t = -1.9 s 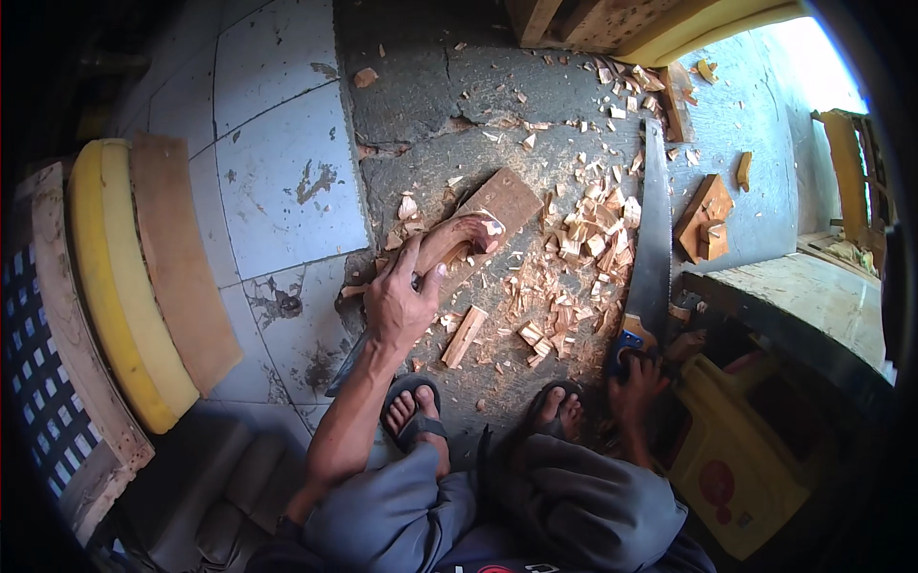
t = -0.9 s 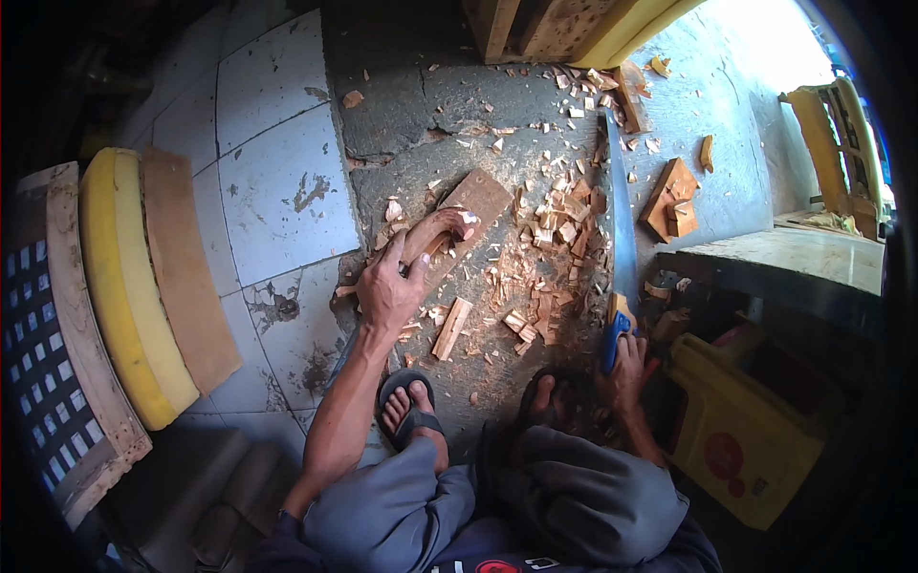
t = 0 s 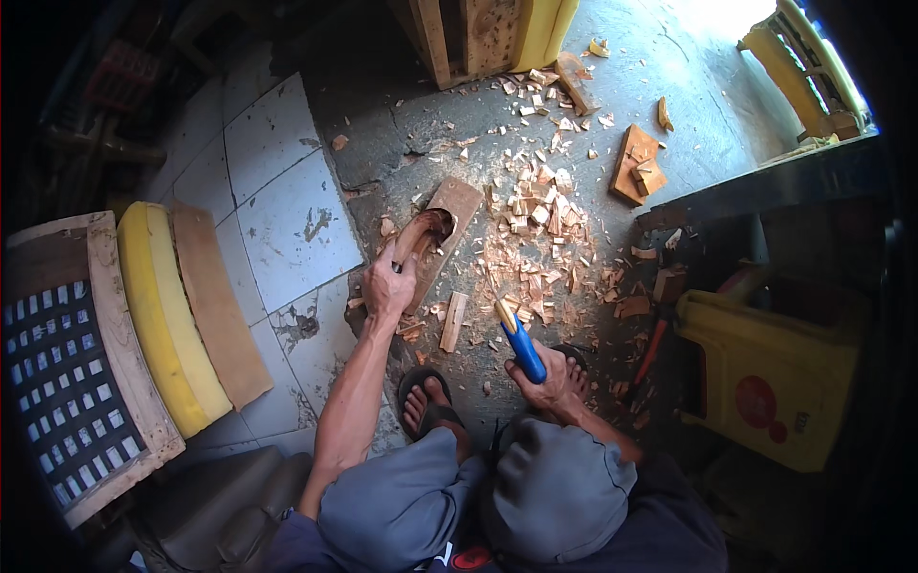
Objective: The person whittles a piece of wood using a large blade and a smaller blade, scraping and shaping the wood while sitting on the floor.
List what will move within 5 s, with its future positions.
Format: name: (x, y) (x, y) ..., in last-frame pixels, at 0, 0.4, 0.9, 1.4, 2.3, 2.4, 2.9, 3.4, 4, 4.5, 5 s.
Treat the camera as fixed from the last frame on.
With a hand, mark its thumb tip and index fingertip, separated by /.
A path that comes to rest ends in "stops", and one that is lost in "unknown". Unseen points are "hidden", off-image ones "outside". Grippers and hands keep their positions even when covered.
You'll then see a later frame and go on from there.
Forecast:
hand saw with blue handle: (499, 304) (497, 289) (486, 298) (480, 303) (483, 296) (479, 285) (495, 314) (500, 322) (465, 240) (469, 258) (497, 318)
machete with curved wooden handle: (376, 297) (322, 294) (333, 277) stops
left hand: (413, 255)/(393, 239) (335, 247)/(317, 241) (437, 223)/(427, 205) (436, 226)/(427, 211) (438, 222)/(426, 211) (440, 221)/(428, 209) (432, 224)/(419, 210) (431, 219)/(419, 205) (430, 222)/(421, 210) (429, 224)/(417, 212) (426, 221)/(414, 210)
right hand: (509, 365)/(520, 358) (513, 362)/(521, 350) (492, 368)/(516, 319) (496, 382)/(514, 333) (510, 386)/(515, 336) (509, 381)/(515, 331) (529, 427)/(544, 375) (543, 424)/(552, 376) (497, 360)/(502, 309) (512, 378)/(515, 327) (536, 406)/(543, 358)

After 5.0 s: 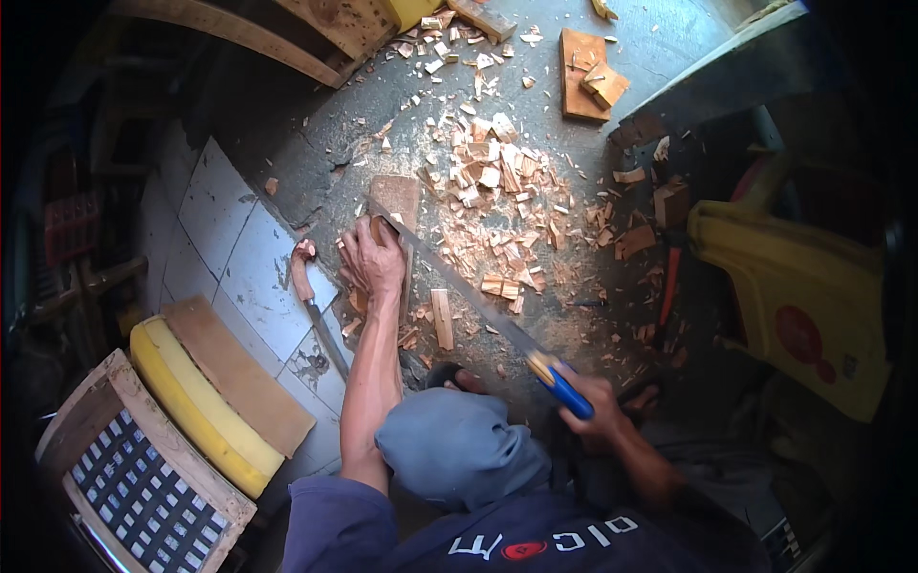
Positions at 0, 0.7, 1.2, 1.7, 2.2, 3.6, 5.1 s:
hand saw with blue handle: (480, 307) (453, 271) (475, 288) (457, 271) (418, 235) (488, 293) (491, 284)
left hand: (381, 225)/(366, 218) (370, 217)/(355, 216) (367, 220)/(355, 219) (370, 213)/(355, 215) (372, 212)/(359, 215) (362, 211)/(351, 215) (358, 216)/(348, 219)
right hand: (550, 384)/(539, 338) (543, 368)/(529, 316) (548, 366)/(539, 319) (537, 354)/(522, 303) (520, 337)/(501, 288) (563, 378)/(553, 333) (563, 347)/(552, 301)

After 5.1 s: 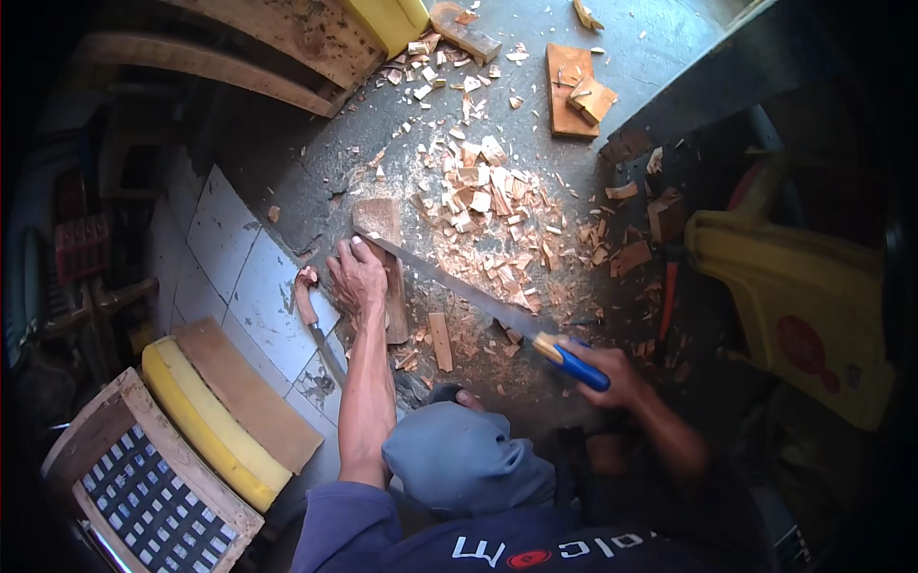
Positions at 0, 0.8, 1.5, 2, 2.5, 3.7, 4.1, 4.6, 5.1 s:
hand saw with blue handle: (485, 304) (498, 300) (558, 186) stops
machete with curved wooden handle: (317, 334) (317, 334) (320, 343) (346, 339) (352, 343) (361, 339) (358, 342) (355, 333) (348, 329)
curved wooden workpiece: (367, 262) (368, 259) (358, 291) (358, 291) (380, 306) (374, 307) (373, 310) (375, 306) (377, 302)
left hand: (356, 239)/(348, 243) (361, 235)/(354, 241) (329, 303)/(312, 304) (365, 294)/(351, 283) (388, 310)/(373, 292) (384, 330)/(370, 310) (383, 315)/(374, 298) (391, 295)/(384, 283) (386, 291)/(379, 280)
right hand: (559, 364)/(543, 320) (590, 369)/(574, 325) (702, 340)/(691, 303) (435, 266)/(402, 216) (414, 274)/(417, 235) (425, 262)/(431, 242) (423, 260)/(430, 239) (418, 261)/(427, 239) (419, 258)/(419, 231)

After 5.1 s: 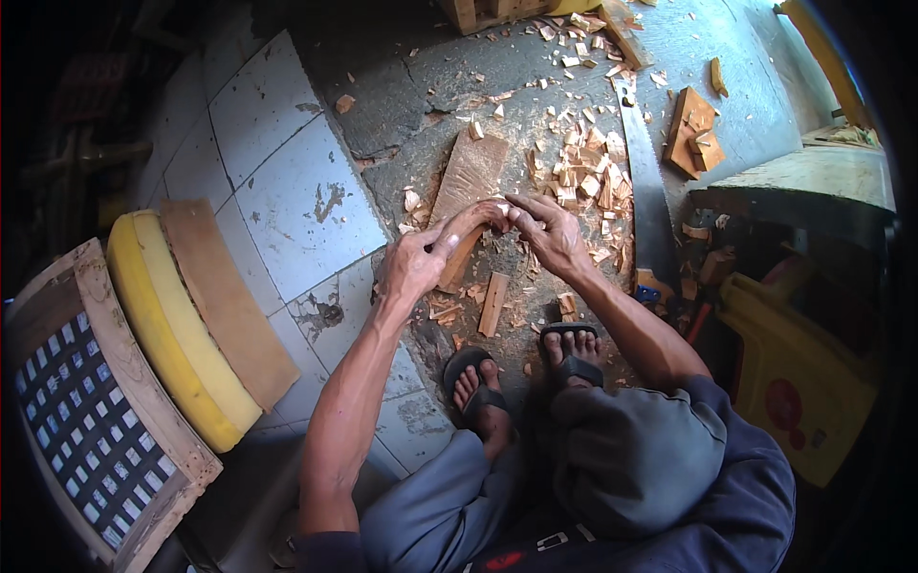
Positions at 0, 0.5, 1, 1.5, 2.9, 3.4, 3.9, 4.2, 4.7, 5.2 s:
machete with curved wooden handle: (419, 265) (412, 265) (418, 274) (416, 274) (424, 274) (430, 281) (433, 280) (429, 281) (428, 276) (421, 275)
right hand: (514, 217)/(516, 190) (591, 292)/(585, 283) (634, 344)/(629, 340) (625, 362)/(623, 353) (559, 261)/(561, 234) (503, 208)/(505, 193) (505, 206)/(507, 191) (500, 208)/(502, 191) (652, 300)/(650, 285) (582, 324)/(598, 313)

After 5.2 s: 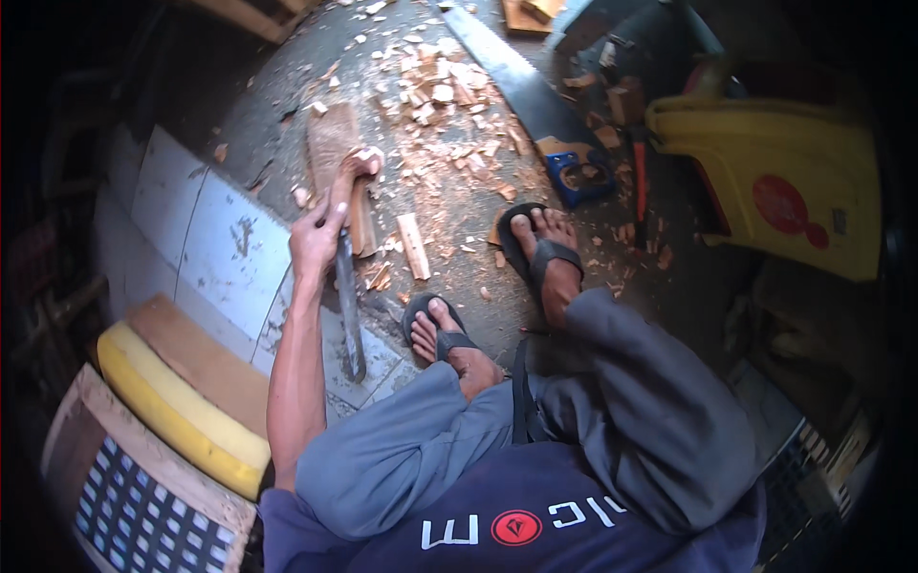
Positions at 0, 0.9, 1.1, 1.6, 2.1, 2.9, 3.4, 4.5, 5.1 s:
machete with curved wooden handle: (343, 258) (357, 252) (361, 243) (361, 250) (362, 251) (362, 256) (360, 256) (355, 261) (355, 262)
small dark marker pen: hidden (541, 180) (393, 214) (383, 227) (373, 225) (375, 238) (373, 223) (370, 195) (372, 190)
left hand: (344, 206)/(330, 194) (359, 198)/(341, 184) (364, 196)/(346, 182) (363, 198)/(345, 183) (364, 198)/(345, 184) (365, 200)/(347, 187) (366, 202)/(347, 187) (359, 203)/(341, 188) (358, 204)/(341, 189)
right hand: (519, 226)/(537, 211) (550, 199)/(551, 194) (402, 212)/(402, 198) (375, 227)/(395, 220) (377, 226)/(382, 217) (376, 236)/(376, 228) (374, 219)/(375, 211) (371, 188)/(380, 189) (371, 187)/(379, 187)

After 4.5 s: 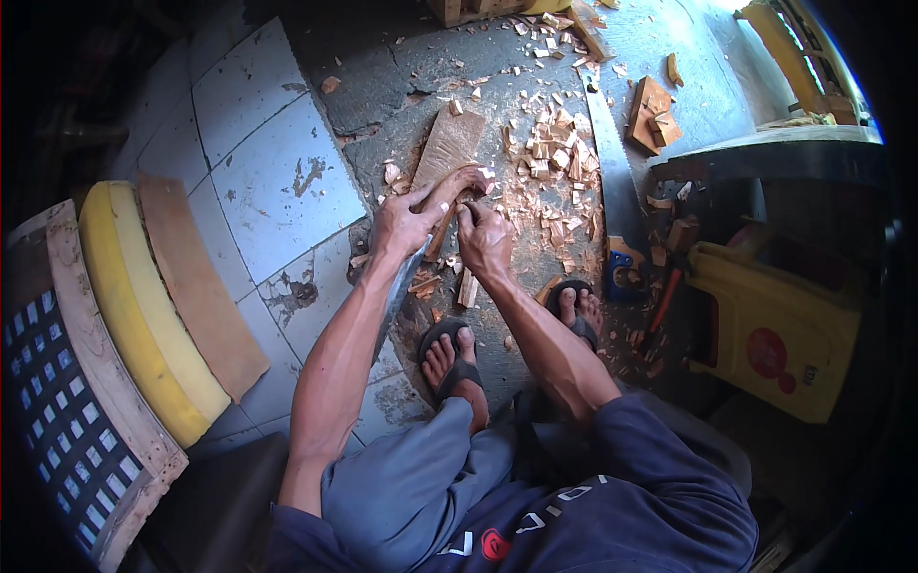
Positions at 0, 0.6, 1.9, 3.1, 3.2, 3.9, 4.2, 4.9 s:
machete with curved wooden handle: (410, 258) (409, 258) (561, 117) (396, 174) (397, 186) (402, 141) (401, 134) (534, 127)
curved wooden workpiece: (446, 212) (446, 214) (456, 219) (405, 209) (407, 212) (402, 206) (403, 204) (414, 187)
small dark marker pen: (463, 208) (466, 204) hidden (561, 252) stops
left hand: (446, 209)/(430, 185) (444, 209)/(429, 186) (459, 174)/(452, 156) (389, 242)/(379, 212) (388, 242)/(378, 213) (383, 238)/(379, 203) (389, 234)/(385, 201) (396, 220)/(396, 185)
right hand: (465, 202)/(466, 207) (464, 201)/(464, 204) (550, 201)/(549, 201) (453, 259)/(455, 236) (453, 260)/(454, 238) (452, 247)/(452, 230) (455, 246)/(456, 228) (478, 232)/(478, 220)

